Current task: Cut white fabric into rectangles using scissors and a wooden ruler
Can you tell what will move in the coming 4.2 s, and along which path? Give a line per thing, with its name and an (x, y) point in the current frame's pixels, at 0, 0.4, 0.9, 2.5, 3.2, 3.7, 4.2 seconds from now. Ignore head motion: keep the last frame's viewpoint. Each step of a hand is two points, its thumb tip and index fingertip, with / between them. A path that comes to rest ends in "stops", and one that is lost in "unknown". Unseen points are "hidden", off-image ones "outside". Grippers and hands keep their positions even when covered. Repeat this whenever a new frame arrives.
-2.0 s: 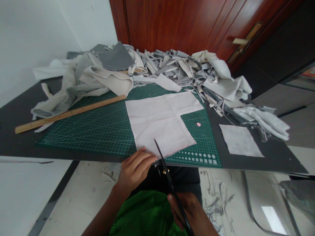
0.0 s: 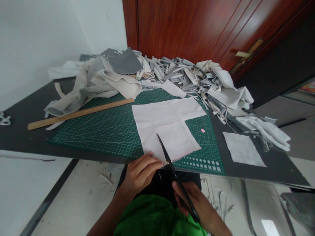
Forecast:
black tailor's scissors: (173, 170) (172, 170) (171, 169) (168, 161) (172, 171) (223, 182) (215, 149)
large L-shaped white fabric: (163, 123) (163, 123) (163, 122) (161, 120) (163, 119) (153, 119) (147, 120)
left hand: (155, 165)/(161, 167) (156, 165)/(162, 167) (156, 167)/(162, 168) (155, 173)/(160, 173) (137, 162)/(143, 164) (76, 138)/(91, 134) (160, 165)/(166, 147)
right hand: (172, 181)/(178, 205) (171, 181)/(178, 206) (170, 180)/(177, 205) (166, 172)/(173, 193) (176, 196)/(179, 211) (224, 215)/(206, 213) (223, 159)/(227, 164)

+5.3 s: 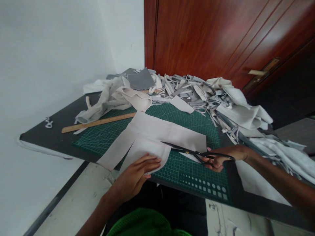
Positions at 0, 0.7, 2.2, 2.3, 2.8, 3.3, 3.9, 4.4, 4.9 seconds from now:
black tailor's scissors: (194, 153) (190, 151) (187, 152) stops
right hand: (208, 157)/(211, 159) (197, 154)/(205, 165) (195, 158)/(205, 166) stops

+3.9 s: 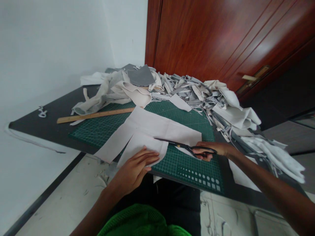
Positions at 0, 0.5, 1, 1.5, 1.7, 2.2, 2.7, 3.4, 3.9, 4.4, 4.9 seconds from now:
black tailor's scissors: (184, 146) (184, 147) (183, 147) (183, 147) (183, 146) (184, 147) (181, 146) (177, 145) (176, 145) (176, 143) (176, 142)
large L-shaped white fabric: (152, 126) (152, 126) (152, 125) (152, 125) (151, 124) (150, 125) (149, 124) (146, 124) stops
right hand: (192, 151)/(201, 159) (191, 152)/(201, 159) (191, 152)/(202, 159) (191, 153)/(202, 159) (191, 153)/(202, 159) (192, 152)/(202, 160) (186, 150)/(195, 158) (182, 149)/(191, 157) (180, 151)/(191, 157) (181, 148)/(193, 154) (181, 148)/(192, 153)

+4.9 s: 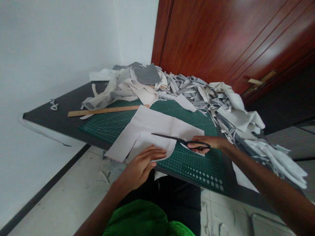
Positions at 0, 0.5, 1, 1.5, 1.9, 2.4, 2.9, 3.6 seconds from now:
black tailor's scissors: (181, 141) (181, 141) (179, 139) (176, 138) (174, 137) (172, 137) stops
right hand: (186, 146)/(197, 152) (187, 147)/(198, 153) (184, 144)/(194, 151) (179, 143)/(189, 149) (177, 142)/(186, 149) (176, 145)/(185, 149) (176, 147)/(185, 148) (177, 147)/(185, 148)

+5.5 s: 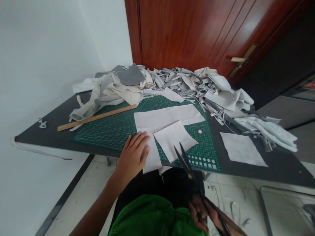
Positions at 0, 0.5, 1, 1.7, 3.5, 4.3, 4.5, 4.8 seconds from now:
black tailor's scissors: (193, 180) (171, 172) (167, 163) (167, 163) (183, 178) (221, 161) (217, 159) (217, 112)
large L-shaped white fabric: (155, 121) (155, 120) (154, 120) (154, 120) (156, 111) (156, 108) stops
left hand: (148, 147)/(151, 137) (150, 157)/(150, 140) (143, 160)/(151, 143) (143, 155)/(153, 144) (136, 132)/(136, 134) (169, 159)/(180, 155) (162, 149)/(166, 135) (166, 133)/(162, 129)
right hand: (211, 211)/(194, 214) (174, 189)/(176, 203) (166, 174)/(172, 189) (164, 171)/(171, 186) (191, 212)/(181, 209) (204, 177)/(207, 182) (202, 174)/(207, 180) (198, 135)/(202, 137)

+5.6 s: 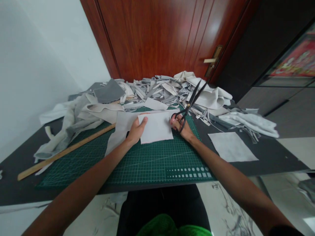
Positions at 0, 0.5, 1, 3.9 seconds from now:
black tailor's scissors: (188, 108) (181, 108) (183, 106) (192, 204)
small white fabric rectangle: (156, 127) (148, 118) (156, 137) (161, 160)
left hand: (148, 117)/(148, 117) (134, 109)/(137, 111) (148, 139)/(141, 128) (164, 182)/(178, 169)
right hand: (172, 119)/(173, 121) (170, 120)/(174, 123) (176, 115)/(178, 124) outside

